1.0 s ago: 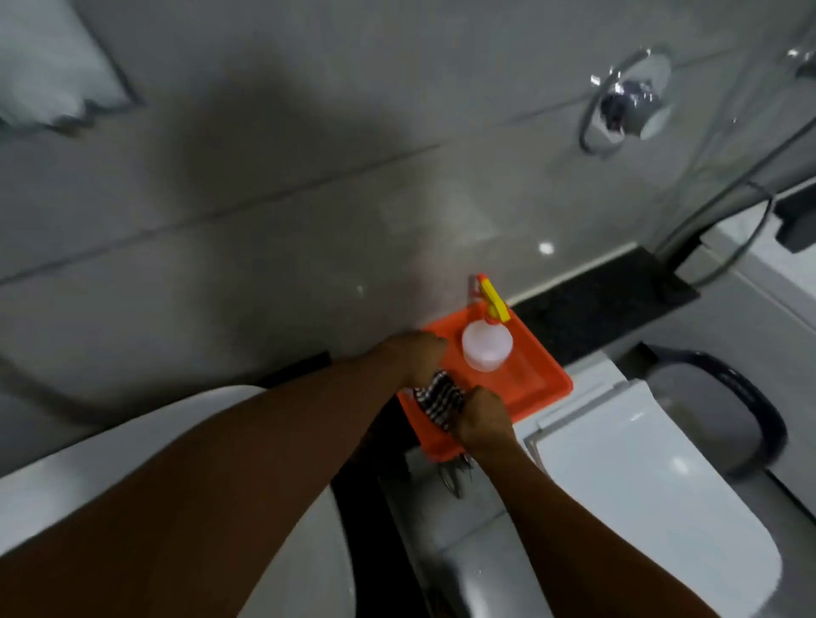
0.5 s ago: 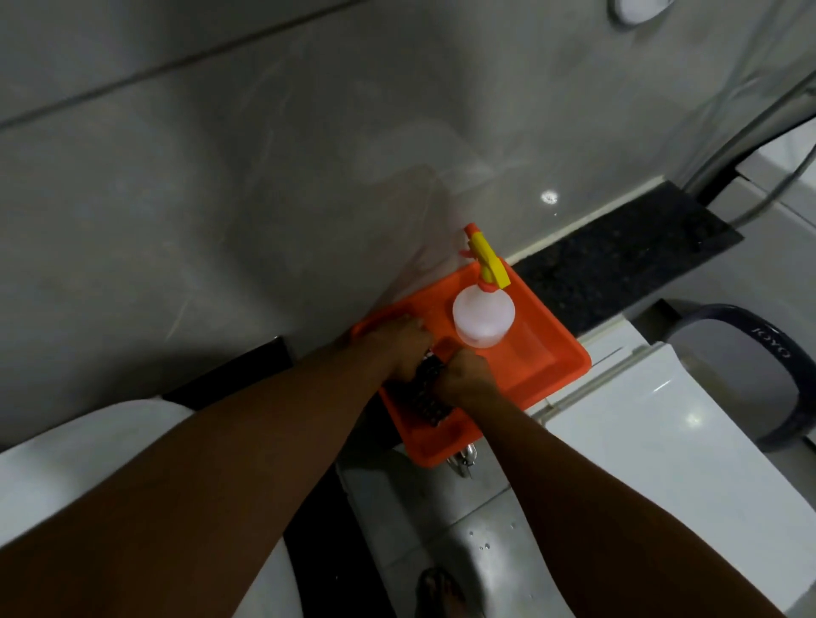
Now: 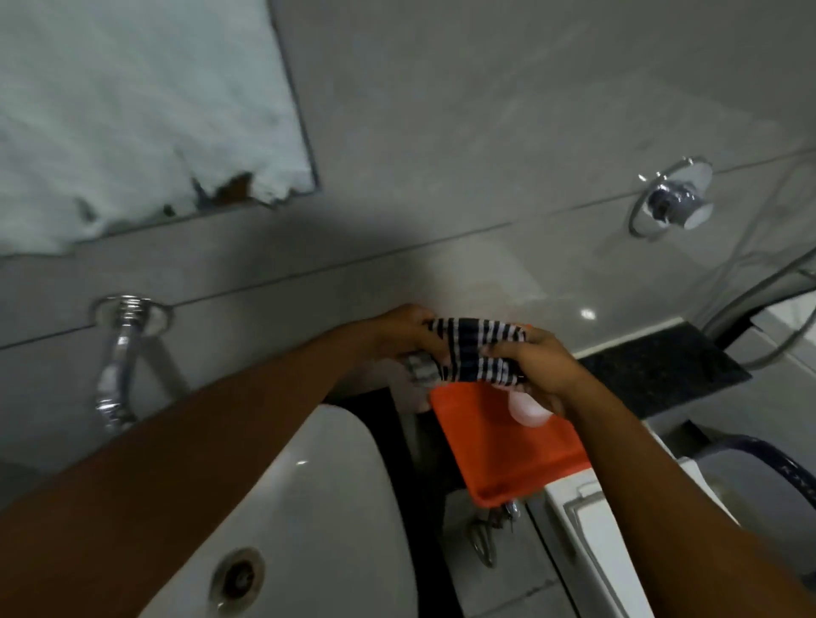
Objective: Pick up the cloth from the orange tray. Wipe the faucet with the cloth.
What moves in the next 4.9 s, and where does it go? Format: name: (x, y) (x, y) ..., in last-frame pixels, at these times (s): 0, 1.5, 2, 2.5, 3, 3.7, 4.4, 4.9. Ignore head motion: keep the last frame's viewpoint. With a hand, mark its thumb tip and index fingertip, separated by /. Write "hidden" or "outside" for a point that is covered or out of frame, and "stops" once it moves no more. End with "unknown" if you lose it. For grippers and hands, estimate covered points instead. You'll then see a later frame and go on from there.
black and white checked cloth: (472, 350) (154, 316) (110, 431) (128, 328) (133, 463) (136, 332) (171, 499) (381, 415)
left hand: (443, 367)/(440, 350) (159, 335)/(156, 343) (128, 448)/(91, 427) (127, 318)/(153, 343) (145, 472)/(136, 454) (121, 312)/(152, 333) (174, 513)/(192, 480) (347, 408)/(330, 391)
right hand: (483, 357)/(477, 341) (228, 305)/(203, 245) (235, 303)/(205, 244) (228, 299)/(201, 241) (224, 301)/(200, 242) (226, 303)/(199, 245) (140, 541)/(180, 497) (405, 455)/(410, 444)

